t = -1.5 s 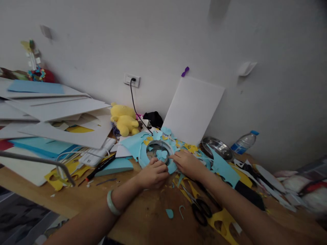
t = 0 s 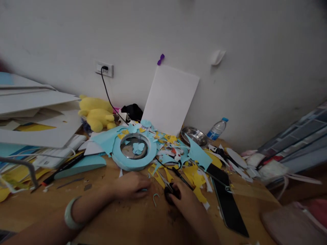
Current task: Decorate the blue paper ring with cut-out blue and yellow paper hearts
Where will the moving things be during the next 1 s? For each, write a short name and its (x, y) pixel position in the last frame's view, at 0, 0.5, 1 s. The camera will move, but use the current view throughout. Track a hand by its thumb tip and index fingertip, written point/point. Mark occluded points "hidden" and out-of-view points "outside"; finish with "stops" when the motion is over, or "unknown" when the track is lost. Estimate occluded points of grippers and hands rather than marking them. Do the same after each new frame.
left hand: (146, 193)/(145, 194) (149, 181)/(150, 184) (147, 181)/(154, 185)

